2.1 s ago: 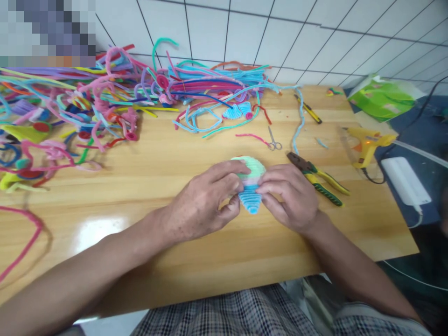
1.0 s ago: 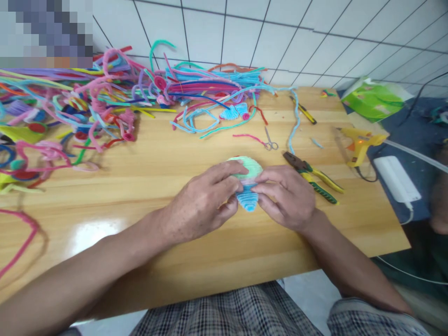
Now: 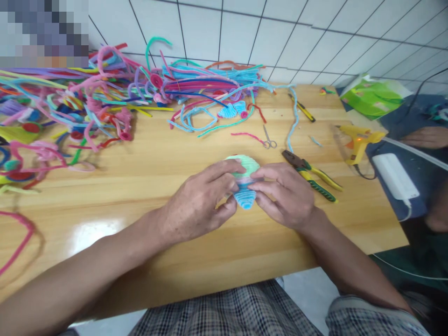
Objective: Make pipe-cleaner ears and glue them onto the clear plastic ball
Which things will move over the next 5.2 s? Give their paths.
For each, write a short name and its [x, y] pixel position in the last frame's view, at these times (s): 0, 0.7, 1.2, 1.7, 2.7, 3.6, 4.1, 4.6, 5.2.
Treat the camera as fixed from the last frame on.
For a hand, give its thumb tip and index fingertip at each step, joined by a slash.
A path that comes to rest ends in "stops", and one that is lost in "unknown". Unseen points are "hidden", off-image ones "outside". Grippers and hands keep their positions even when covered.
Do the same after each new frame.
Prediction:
clear plastic ball with blue pipe-cleaner ears: [243, 175] [244, 174] [245, 173] [245, 175] [242, 175] [242, 174] [242, 172] [245, 159] [234, 159]
left hand: [232, 195]/[236, 197] [232, 191]/[238, 189] [234, 190]/[238, 191] [234, 188]/[239, 190] [230, 178]/[231, 180] [237, 177]/[232, 175] [238, 181]/[233, 172] [208, 138]/[212, 145] [236, 173]/[224, 143]
right hand: [254, 187]/[247, 189] [253, 186]/[251, 180] [254, 185]/[251, 184] [252, 182]/[249, 183] [245, 171]/[246, 171] [247, 169]/[246, 167] [246, 172]/[247, 164] [248, 172]/[248, 141] [246, 162]/[243, 144]

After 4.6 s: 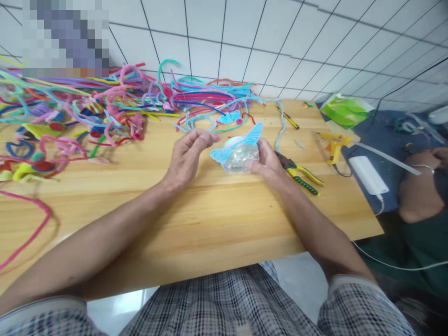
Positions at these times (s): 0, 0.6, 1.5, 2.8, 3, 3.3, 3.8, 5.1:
clear plastic ball with blue pipe-cleaner ears: [240, 155] [231, 154] [231, 153] [224, 147] [222, 146] [222, 143] [227, 140] [228, 129]
left hand: [211, 135]/[214, 142] [233, 164]/[223, 142] [228, 164]/[223, 141] [223, 158]/[215, 134] [225, 161]/[211, 137] [224, 157]/[210, 136] [219, 152]/[204, 128] [226, 162]/[214, 172]
right hand: [243, 164]/[243, 141] [241, 154]/[238, 143] [233, 164]/[235, 147] [235, 163]/[235, 143] [235, 164]/[234, 141] [237, 159]/[237, 141] [288, 126]/[257, 140] [264, 170]/[263, 177]

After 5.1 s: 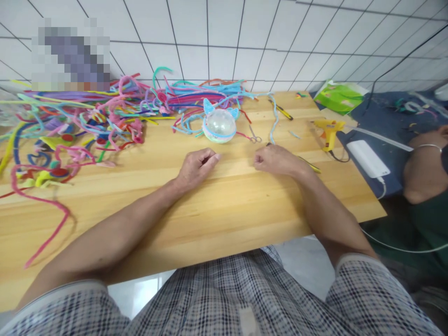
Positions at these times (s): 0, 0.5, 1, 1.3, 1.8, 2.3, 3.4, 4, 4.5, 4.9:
right hand: [259, 162]/[259, 169] [261, 165]/[260, 172] [256, 157]/[257, 158] [245, 157]/[242, 160] [248, 156]/[247, 158] [259, 166]/[259, 171] [258, 166]/[255, 167] [259, 165]/[255, 165] [252, 155]/[251, 158] [247, 155]/[247, 158]

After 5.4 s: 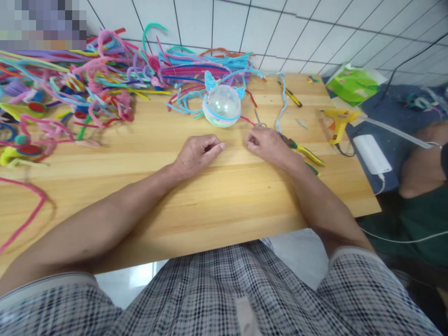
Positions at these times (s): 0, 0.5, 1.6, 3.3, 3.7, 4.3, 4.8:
clear plastic ball with blue pipe-cleaner ears: [222, 105] [222, 105] [222, 105] [221, 130] [215, 128] [206, 114] [221, 122]
pliers with yellow and green handles: [300, 152] [300, 152] [300, 152] [300, 152] [300, 152] [271, 151] [224, 153]
left hand: [223, 145]/[211, 155] [217, 143]/[222, 146] [223, 148]/[217, 158] unknown
right hand: [250, 141]/[248, 144] [250, 144]/[248, 146] [246, 137]/[239, 131] [234, 143]/[236, 124] [249, 136]/[247, 122] [277, 149]/[275, 148] [218, 132]/[221, 125]

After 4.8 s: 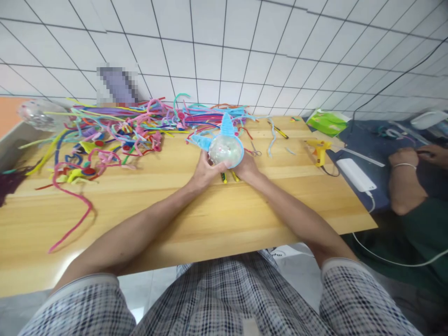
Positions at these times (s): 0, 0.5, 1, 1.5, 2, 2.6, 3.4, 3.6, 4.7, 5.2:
clear plastic ball with blue pipe-cleaner ears: [226, 151] [234, 154] [232, 160] [229, 157] [229, 155] stops
pliers with yellow and green handles: [228, 175] [225, 175] [224, 153] [225, 151] hidden hidden hidden [229, 157] stops
left hand: [229, 162]/[217, 144] [235, 164]/[226, 148] [239, 173]/[225, 152] [234, 171]/[221, 150] [235, 171]/[220, 151] [232, 167]/[220, 152] [231, 169]/[219, 149] [230, 174]/[216, 146] unknown
right hand: [224, 159]/[225, 153] [238, 162]/[236, 154] [235, 164]/[236, 156] [238, 167]/[235, 161] [233, 166]/[234, 150] [233, 166]/[234, 152] [231, 168]/[235, 152] [231, 173]/[235, 149] [230, 168]/[234, 146] [231, 165]/[234, 147]

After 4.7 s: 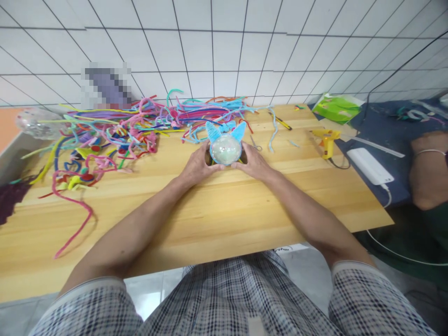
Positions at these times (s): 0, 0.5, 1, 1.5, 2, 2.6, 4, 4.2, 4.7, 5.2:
right hand: [228, 166]/[232, 142] [229, 162]/[231, 143] [230, 158]/[232, 137] [228, 156]/[234, 136] [231, 161]/[235, 138] [234, 164]/[239, 139] [234, 156]/[236, 139] [234, 154]/[237, 138] [245, 131]/[244, 130] [236, 127]/[236, 135]

